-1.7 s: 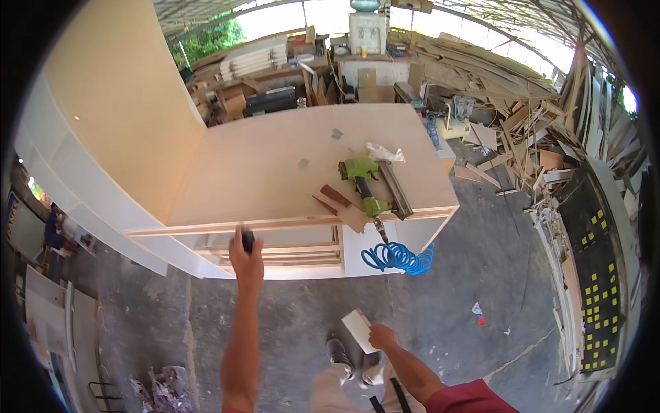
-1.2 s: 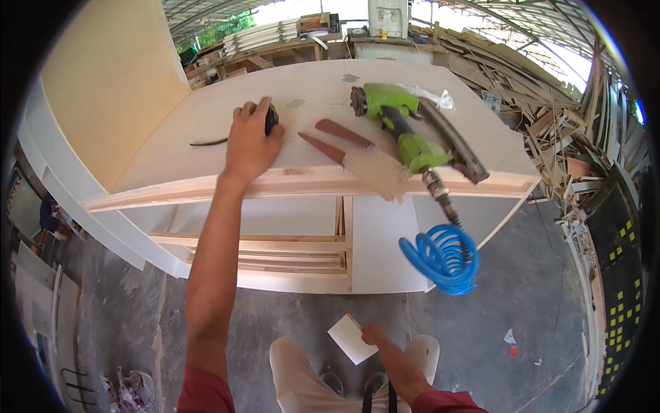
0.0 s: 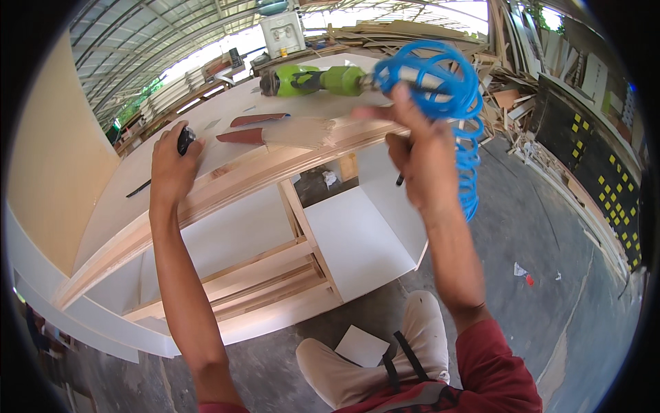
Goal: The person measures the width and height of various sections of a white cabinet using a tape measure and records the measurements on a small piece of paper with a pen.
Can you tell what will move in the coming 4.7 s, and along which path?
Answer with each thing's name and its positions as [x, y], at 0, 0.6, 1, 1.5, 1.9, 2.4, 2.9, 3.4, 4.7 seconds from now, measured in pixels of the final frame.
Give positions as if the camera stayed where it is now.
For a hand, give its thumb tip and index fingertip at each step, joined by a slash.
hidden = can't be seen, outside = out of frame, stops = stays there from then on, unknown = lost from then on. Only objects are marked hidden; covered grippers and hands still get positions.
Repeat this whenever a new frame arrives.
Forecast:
black and yellow tape measure: [185, 139] [185, 140] [161, 139] [293, 222] [339, 231] [214, 228] [216, 231] [210, 229] [216, 221]
black pen: [400, 179] [405, 191] [407, 200] [411, 210] [408, 213] [467, 135] [470, 143] [475, 141] [459, 154]
green nail gun: [309, 81] [349, 75] stops
blue coiled air hose: [441, 93] [445, 71] stops
left hand: [199, 140]/[187, 125] [200, 141]/[189, 125] [174, 130]/[158, 115] [317, 224]/[275, 161] [351, 231]/[353, 205] [220, 219]/[219, 210] [220, 219]/[218, 211] [216, 216]/[216, 208] [226, 212]/[223, 207]
right hand: [399, 90]/[382, 96] [455, 69]/[463, 73] [459, 134]/[447, 132] [379, 207]/[369, 191] [376, 221]/[384, 210] [455, 124]/[454, 125] [457, 126]/[458, 124] [457, 126]/[456, 125] [462, 126]/[463, 129]

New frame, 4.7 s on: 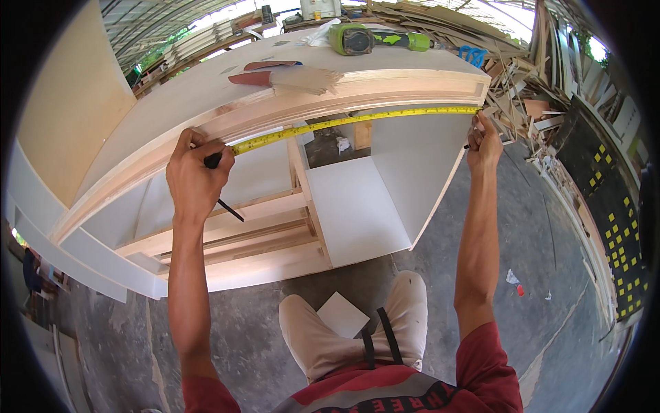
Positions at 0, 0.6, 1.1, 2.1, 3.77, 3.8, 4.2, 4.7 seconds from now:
black and yellow tape measure: [214, 159] [213, 158] [214, 157] [214, 157] [214, 157] [214, 156] [211, 157] [201, 170]
black pen: [472, 140] [419, 162] [333, 170] [319, 135] [391, 144] [390, 146] [405, 130] [400, 142]
left hand: [225, 150]/[223, 145] [225, 151]/[224, 147] [225, 152]/[224, 148] [227, 152]/[225, 148] [226, 151]/[225, 147] [226, 151]/[225, 147] [225, 153]/[223, 148] [210, 168]/[209, 161]
right hand: [481, 113]/[481, 117] [425, 130]/[424, 112] [318, 181]/[302, 152] [301, 140]/[296, 127] [378, 136]/[363, 141] [384, 137]/[368, 142] [395, 119]/[388, 124] [373, 127]/[362, 131]

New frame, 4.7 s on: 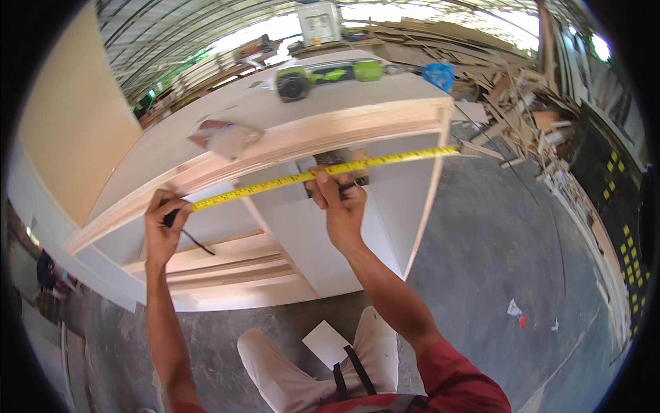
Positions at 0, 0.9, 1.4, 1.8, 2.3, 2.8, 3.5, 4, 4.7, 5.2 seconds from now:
black and yellow tape measure: [173, 216] [176, 268] [179, 261] [184, 247] [184, 247] [163, 249] [115, 255] [119, 242] [138, 234] [120, 243]
left hand: [189, 209]/[188, 203] [165, 256]/[168, 253] [108, 259]/[112, 257] [110, 247]/[112, 245] [109, 248]/[112, 247] [98, 252]/[100, 249] [89, 246]/[91, 245] [86, 247]/[84, 251] [97, 248]/[100, 248] [93, 246]/[96, 242]
right hand: [322, 172]/[314, 176] [173, 284]/[169, 252] [184, 269]/[174, 250] [177, 255]/[170, 237] [176, 254]/[170, 238] [165, 254]/[155, 239] [137, 253]/[129, 237] [142, 237]/[130, 222] [143, 236]/[132, 224] [149, 231]/[136, 219]

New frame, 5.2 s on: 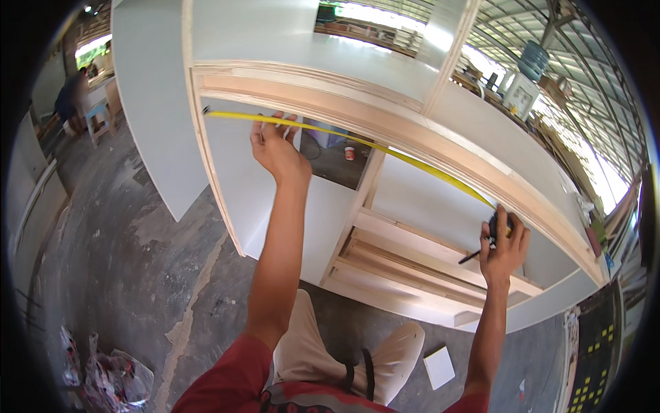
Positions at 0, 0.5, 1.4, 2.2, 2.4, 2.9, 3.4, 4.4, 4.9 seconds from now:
black and yellow tape measure: [499, 229] [468, 222] [452, 203] [412, 180] [411, 179] [410, 179] stops
black pen: hidden hidden [440, 220] [397, 197] [394, 195] [392, 193] [392, 190] [394, 197] [418, 234]
left hand: [266, 119]/[264, 115] [210, 111]/[201, 112] [193, 102]/[191, 102] [192, 103]/[190, 102] [192, 102]/[190, 102] [190, 99]/[189, 100] [197, 106]/[186, 117] [390, 155]/[352, 116] [390, 151]/[354, 115]
right hand: [487, 225]/[499, 206] [454, 224]/[461, 200] [435, 212]/[446, 180] [395, 193]/[403, 165] [391, 187]/[401, 162] [390, 184]/[403, 160] [389, 182]/[402, 158] [389, 199]/[401, 161] [405, 201]/[422, 170]

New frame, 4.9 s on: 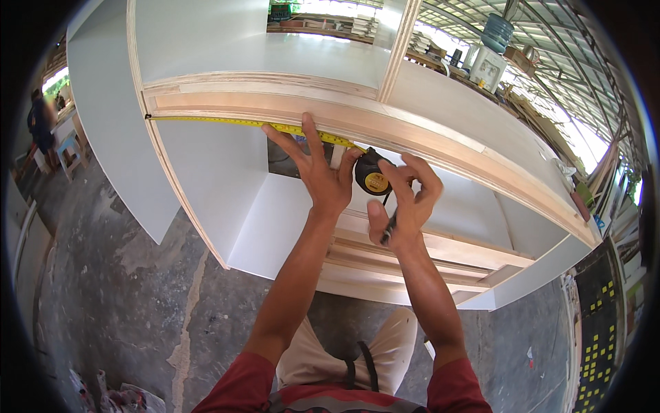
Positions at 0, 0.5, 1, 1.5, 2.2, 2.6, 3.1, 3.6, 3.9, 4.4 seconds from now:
black and yellow tape measure: [374, 176] [366, 159] [368, 159] [368, 159] [369, 158] [373, 175] [371, 173] [358, 186] [352, 180] [394, 179]
black pen: [390, 228] [358, 188] [359, 188] [359, 188] [358, 187] [417, 208] hidden hidden hidden hidden
left hand: [353, 144]/[308, 114] [351, 147]/[302, 114] [355, 151]/[303, 114] [353, 151]/[301, 115] [352, 149]/[301, 115] [353, 147]/[304, 115] [351, 149]/[310, 116] [155, 137]/[145, 135] [153, 128]/[152, 126] [153, 126]/[153, 124]
right hand: [371, 196]/[386, 160] [345, 172]/[346, 162] [346, 171]/[349, 161] [346, 175]/[349, 162] [346, 172]/[349, 161] [401, 183]/[398, 170] [371, 187]/[364, 145] [357, 204]/[348, 160] [348, 201]/[342, 157] [389, 198]/[378, 160]

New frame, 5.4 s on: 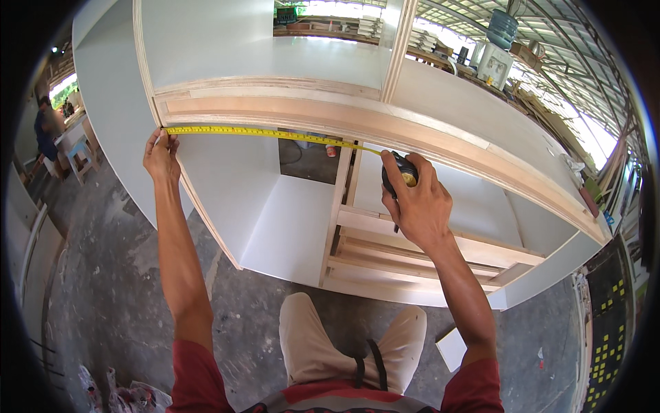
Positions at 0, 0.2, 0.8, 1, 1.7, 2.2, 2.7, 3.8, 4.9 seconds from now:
black and yellow tape measure: [400, 176] [401, 175] [394, 175] [400, 174] [391, 178] [367, 275] [390, 267] [365, 183] [350, 167]
left hand: [163, 131]/[162, 129] [163, 130]/[161, 129] [161, 131]/[158, 130] [166, 130]/[164, 128] [162, 132]/[161, 128] [372, 240]/[366, 211] [388, 246]/[395, 250] [291, 152]/[289, 139] [288, 142]/[291, 126]
right hand: [391, 195]/[385, 154] [390, 194]/[385, 155] [387, 194]/[380, 155] [393, 195]/[386, 157] [387, 198]/[383, 161] [350, 291]/[374, 255] [386, 276]/[402, 257] [570, 230]/[568, 231] [570, 231]/[568, 232]

